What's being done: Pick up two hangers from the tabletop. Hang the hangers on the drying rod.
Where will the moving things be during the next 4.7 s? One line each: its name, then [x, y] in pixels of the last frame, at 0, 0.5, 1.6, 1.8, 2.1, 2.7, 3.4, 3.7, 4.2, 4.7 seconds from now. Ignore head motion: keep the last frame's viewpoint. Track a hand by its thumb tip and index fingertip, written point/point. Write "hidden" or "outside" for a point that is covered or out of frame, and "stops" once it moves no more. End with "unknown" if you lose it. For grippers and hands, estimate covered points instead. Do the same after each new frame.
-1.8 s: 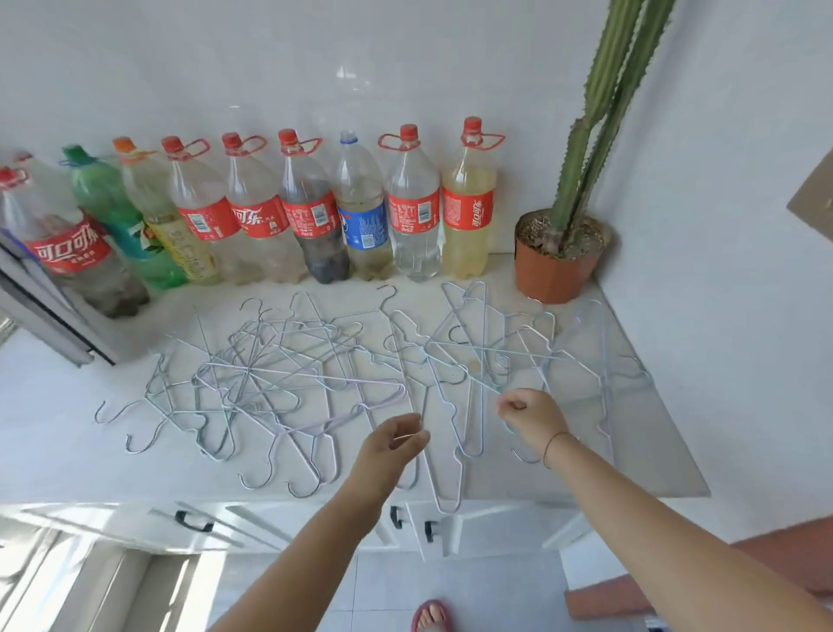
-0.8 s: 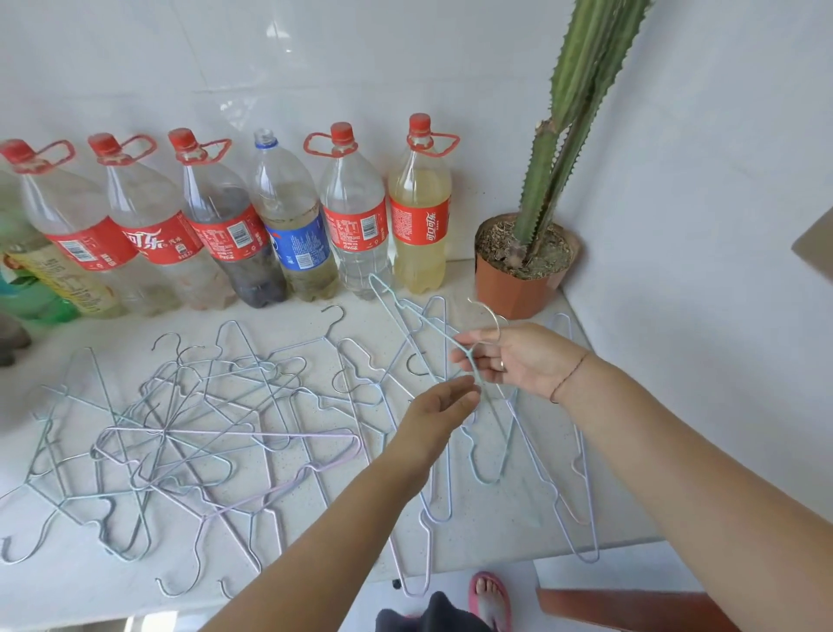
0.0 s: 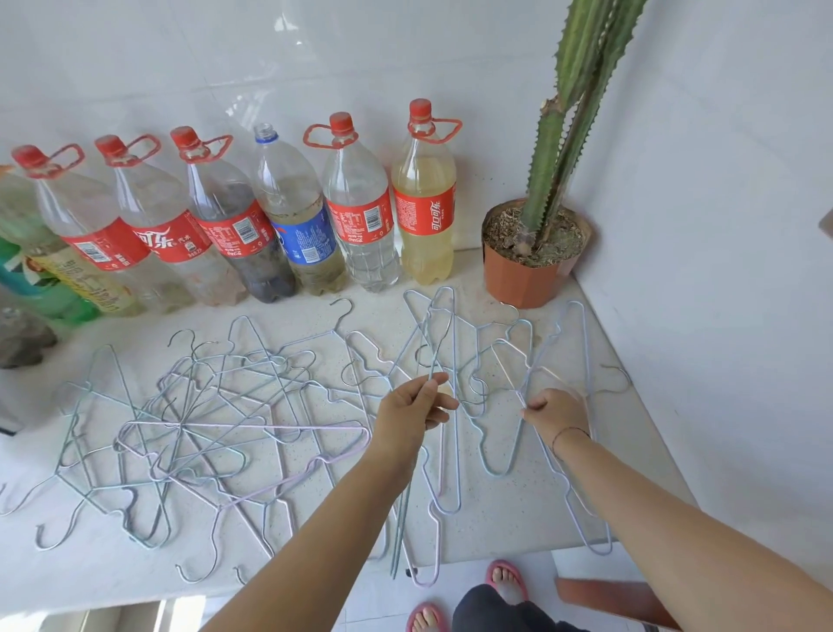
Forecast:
teal wire hanger: [413, 456] [405, 463] outside hidden hidden hidden hidden hidden hidden hidden
pale lavender wire hanger: [581, 410] [575, 430] outside hidden hidden hidden hidden hidden hidden hidden
left hand: [433, 380]/[452, 376] [424, 379]/[443, 372] outside unknown
right hand: [523, 411]/[526, 412] [585, 387]/[580, 385] outside unknown

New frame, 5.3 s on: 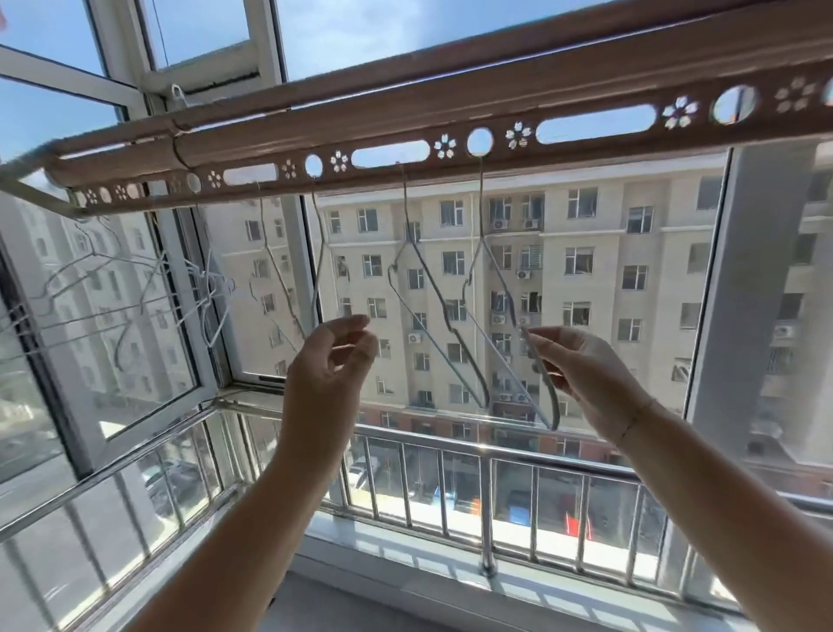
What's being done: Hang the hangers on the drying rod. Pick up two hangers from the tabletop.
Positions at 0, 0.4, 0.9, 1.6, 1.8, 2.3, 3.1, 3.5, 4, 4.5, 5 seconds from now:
left hand: [372, 335]/[372, 317] [596, 532]/[578, 505] outside unknown
right hand: [527, 338]/[517, 337] [681, 447]/[669, 423] outside unknown

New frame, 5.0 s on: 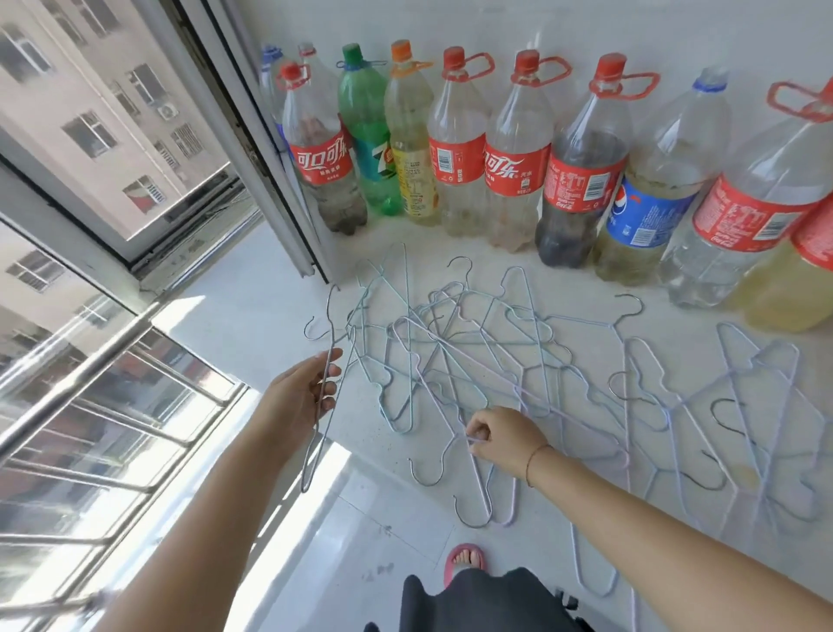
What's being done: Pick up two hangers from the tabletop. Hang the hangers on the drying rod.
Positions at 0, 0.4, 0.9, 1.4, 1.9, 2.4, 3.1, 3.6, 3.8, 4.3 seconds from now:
small gray wire hanger: [323, 410] [335, 500] outside hidden hidden hidden hidden hidden hidden hidden
lilac wire hanger: [501, 410] [503, 421] [456, 496] outside hidden hidden hidden hidden hidden hidden
left hand: [329, 354]/[346, 352] [309, 451]/[328, 445] [194, 603]/[218, 586] unknown
right hand: [473, 445]/[470, 435] [473, 432]/[473, 426] [389, 445]/[380, 433] unknown

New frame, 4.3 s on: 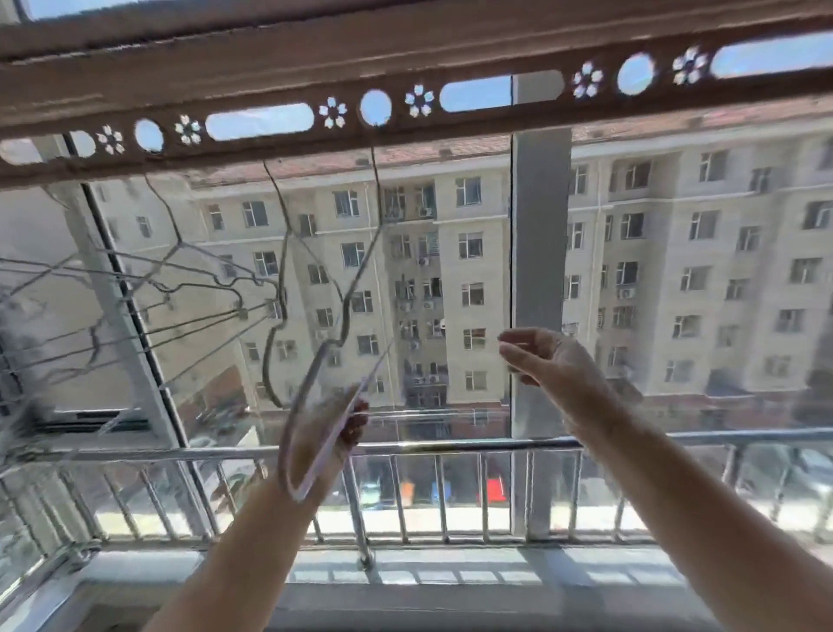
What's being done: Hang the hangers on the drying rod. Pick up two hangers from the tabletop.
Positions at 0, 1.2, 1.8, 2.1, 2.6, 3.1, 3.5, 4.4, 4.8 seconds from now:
left hand: [362, 389]/[371, 393] outside outside outside outside outside outside outside outside
right hand: [501, 348]/[495, 338] outside unknown

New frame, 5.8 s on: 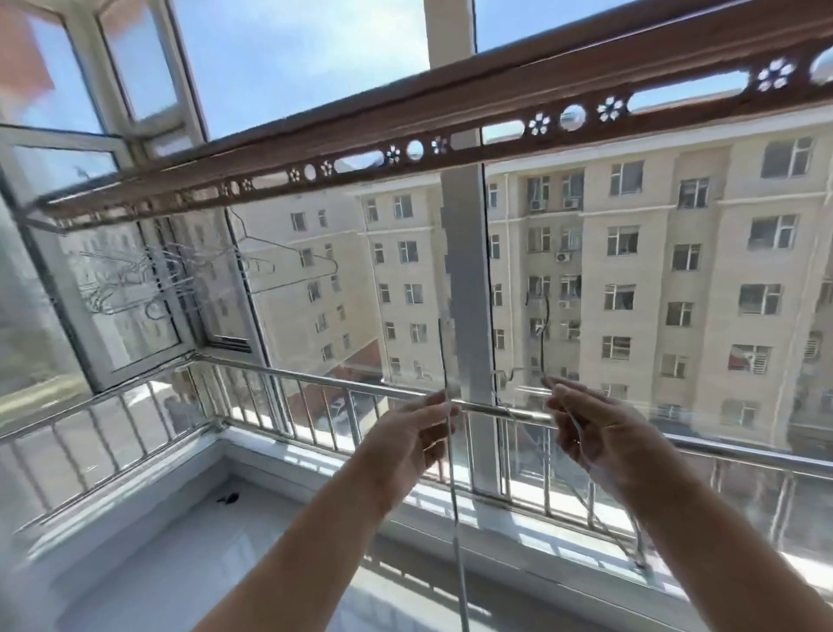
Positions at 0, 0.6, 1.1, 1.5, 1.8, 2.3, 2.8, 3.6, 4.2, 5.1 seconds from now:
teal wire hanger: [454, 495] [307, 335] [273, 293] [272, 293] [269, 274] stops
small pale blue wire hanger: [566, 456] [368, 297] [326, 266] [322, 272] [319, 265] stops
left hand: [454, 415]/[463, 402] [310, 275]/[323, 271] [278, 235]/[288, 230] [281, 245]/[289, 243] [267, 274]/[277, 271] [370, 378]/[385, 369] [587, 493]/[608, 465] outside unknown
right hand: [556, 396]/[538, 382] [356, 264]/[353, 255] [318, 236]/[316, 228] [323, 247]/[320, 242] [331, 259]/[334, 263] [432, 361]/[452, 349] [706, 512]/[766, 492] unknown

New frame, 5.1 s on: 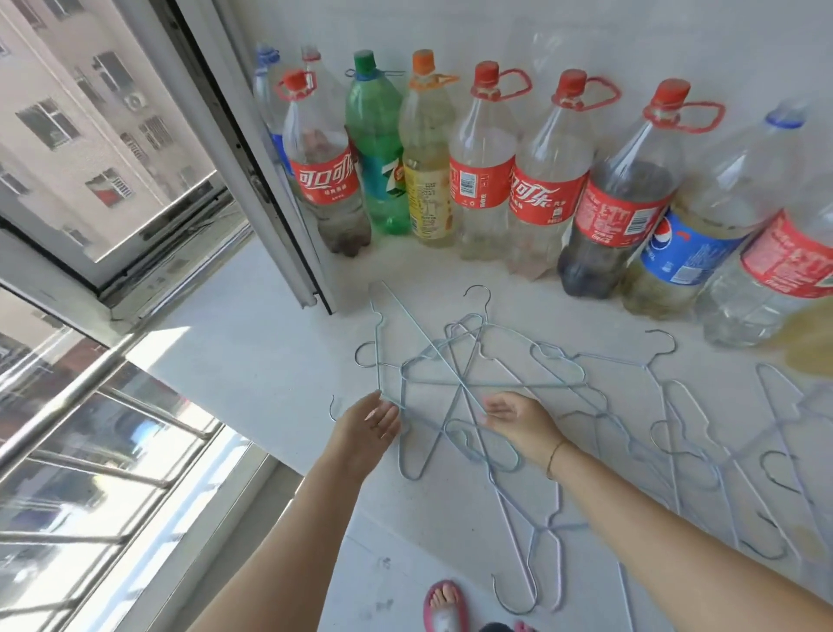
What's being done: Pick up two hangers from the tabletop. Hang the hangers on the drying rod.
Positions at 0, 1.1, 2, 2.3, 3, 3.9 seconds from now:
mint green wire hanger: [423, 381] [405, 369] outside hidden hidden hidden
light blue wire hanger: [547, 463] [554, 484] outside hidden hidden hidden
left hand: [383, 395]/[387, 399] [394, 331]/[400, 329] outside unknown
right hand: [484, 421]/[483, 403] [565, 526]/[566, 520] outside unknown

